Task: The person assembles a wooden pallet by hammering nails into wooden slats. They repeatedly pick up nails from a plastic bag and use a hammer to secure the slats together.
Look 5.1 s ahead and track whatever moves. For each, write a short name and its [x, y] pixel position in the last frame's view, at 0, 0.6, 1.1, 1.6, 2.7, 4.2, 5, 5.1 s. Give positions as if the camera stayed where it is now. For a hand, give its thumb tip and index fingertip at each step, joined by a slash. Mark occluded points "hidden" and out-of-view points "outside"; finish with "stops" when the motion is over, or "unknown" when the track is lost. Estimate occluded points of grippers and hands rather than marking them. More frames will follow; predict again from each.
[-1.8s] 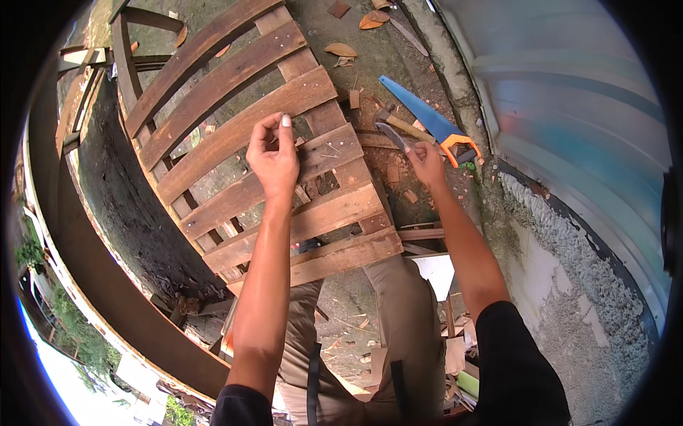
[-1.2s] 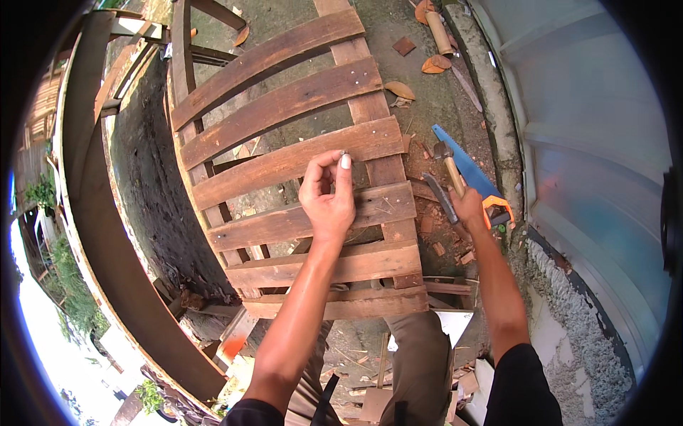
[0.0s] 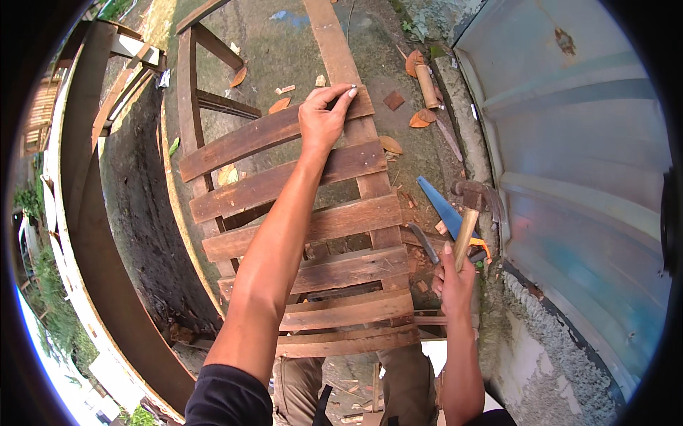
claw hammer with wooden handle: [467, 222] [383, 113] [379, 116] [405, 123] [386, 132] [396, 167] [398, 163] [391, 175]
dark brown wooden slat: [272, 130] [272, 130] [272, 130] [272, 130] [271, 147] stops
left hand: [353, 92]/[349, 86] [361, 100]/[355, 92] [358, 103]/[355, 91] [309, 89]/[309, 73] [304, 112]/[301, 124] stops
right hand: [448, 246]/[444, 260] [373, 148]/[386, 174] [368, 149]/[382, 169] [389, 175]/[398, 200] [374, 166]/[389, 170] [372, 180]/[375, 197] [368, 188]/[371, 211] [368, 179]/[376, 198]

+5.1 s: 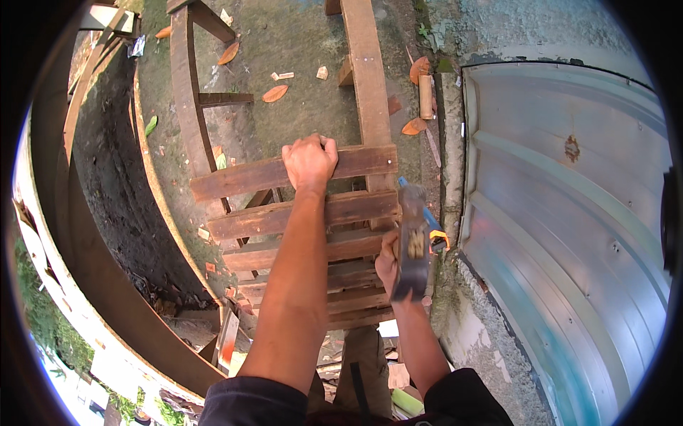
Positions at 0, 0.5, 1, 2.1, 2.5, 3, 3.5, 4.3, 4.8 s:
claw hammer with wooden handle: [408, 243] [403, 203] [404, 199] [402, 199] [425, 187] [428, 162] stops
dark brown wooden slat: [290, 170] [289, 170] [288, 170] [290, 174] [286, 173] [301, 188] [287, 166] [287, 174] [283, 175]
left hand: [325, 140]/[319, 147] [326, 139]/[320, 146] [323, 138]/[317, 145] [328, 140]/[321, 147] [325, 129]/[318, 133] [211, 161]/[196, 155] [188, 170]/[192, 160] [192, 174]/[199, 164] [191, 176]/[196, 168]
right hand: [386, 233]/[387, 241] [391, 213]/[397, 214] [394, 216]/[400, 222] [395, 213]/[399, 219] [405, 190]/[408, 193] [407, 166]/[408, 174] stops

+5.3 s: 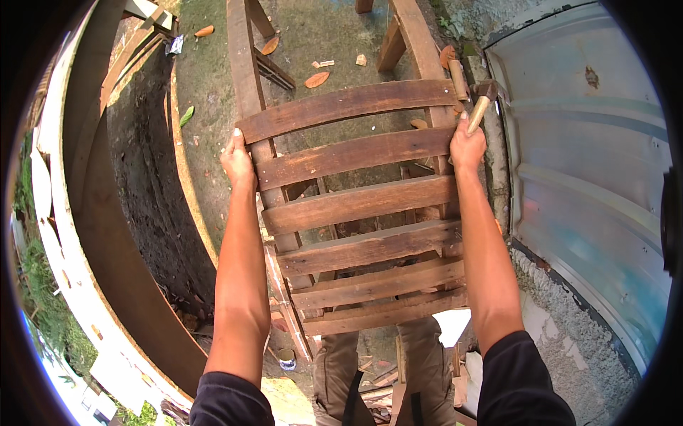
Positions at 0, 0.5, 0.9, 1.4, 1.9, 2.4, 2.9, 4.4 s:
claw hammer with wooden handle: [479, 111] [479, 108] [481, 109] [481, 109] [482, 110] [486, 110] [384, 270] [373, 297]
left hand: [236, 130]/[244, 128] [232, 129]/[240, 128] [237, 128]/[241, 127] [235, 130]/[242, 128] [238, 129]/[249, 130] [242, 123]/[246, 120] [296, 303]/[301, 297] outside
right hand: [463, 112]/[462, 128] [463, 110]/[462, 123] [464, 111]/[464, 125] [464, 112]/[463, 127] [466, 113]/[466, 128] [469, 114]/[477, 122] [381, 287]/[397, 275] outside

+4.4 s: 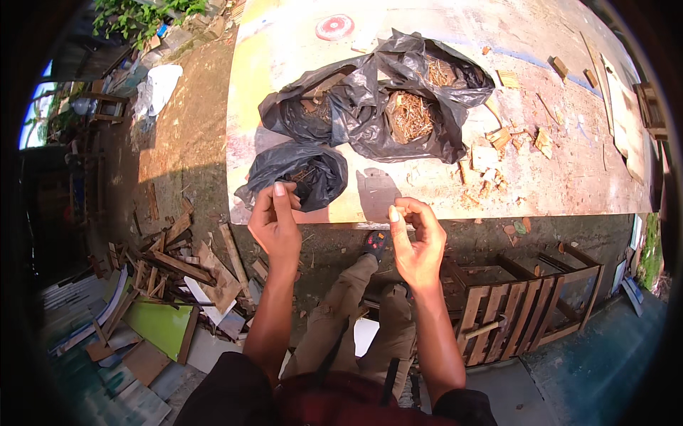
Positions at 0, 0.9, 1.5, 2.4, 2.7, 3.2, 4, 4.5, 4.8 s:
claw hammer with wooden handle: [483, 328] [483, 328] [483, 328] [486, 329] [501, 331] [558, 305] [558, 304] [561, 309] [559, 300]
metal nail: hidden [378, 198] [493, 314] [532, 294] [556, 282] [570, 278] [565, 280] stops
left hand: [279, 185]/[294, 186] [357, 201]/[366, 188] [478, 305]/[487, 301] [525, 285]/[520, 284] [547, 273]/[545, 271] [565, 273]/[564, 271] [557, 275]/[558, 274] stops
right hand: [392, 214]/[398, 204] [388, 214]/[388, 204] [495, 323]/[499, 319] [481, 325]/[472, 326] [500, 323]/[493, 323] [555, 297]/[549, 296] [555, 295]/[551, 294] [560, 301]/[554, 300] [557, 303]/[551, 300]

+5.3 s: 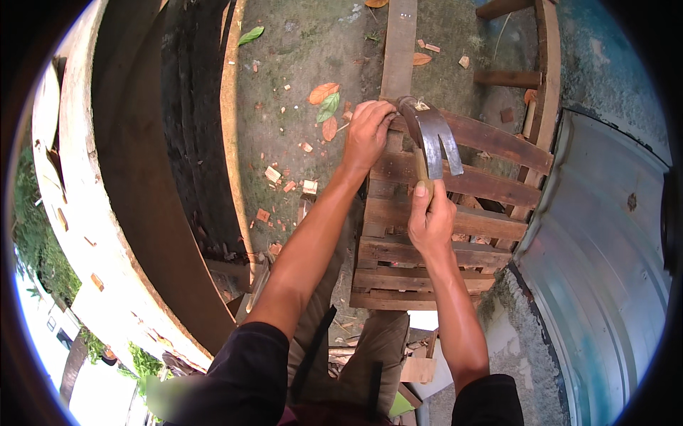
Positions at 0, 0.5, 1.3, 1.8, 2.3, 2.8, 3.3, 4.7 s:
claw hammer with wooden handle: [424, 162] [419, 165] [439, 160] [429, 156] [426, 157] [432, 158] [425, 150] [423, 176]
left hand: [387, 119]/[391, 108] [385, 117]/[389, 107] [372, 68]/[376, 94] [375, 78]/[382, 106] [373, 82]/[378, 104] [368, 87]/[371, 108] [374, 92]/[377, 111] [369, 88]/[379, 107]
right hand: [414, 185]/[416, 179] [416, 185]/[414, 186] [429, 187]/[420, 191] [422, 185]/[418, 191] [416, 187]/[414, 188] [418, 186]/[415, 184] [414, 180]/[412, 178] [411, 204]/[409, 196]

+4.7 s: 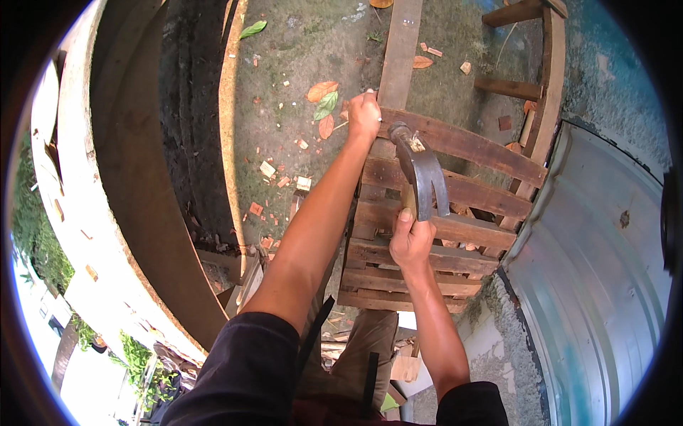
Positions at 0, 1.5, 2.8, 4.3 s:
claw hammer with wooden handle: [414, 186] [421, 173] [426, 182] [436, 176]
left hand: [369, 90]/[377, 109] [371, 89]/[380, 106] [369, 87]/[386, 100] [368, 89]/[386, 96]
right hand: [402, 209]/[401, 201] [408, 197]/[410, 192] [404, 204]/[407, 202] [414, 207]/[415, 206]

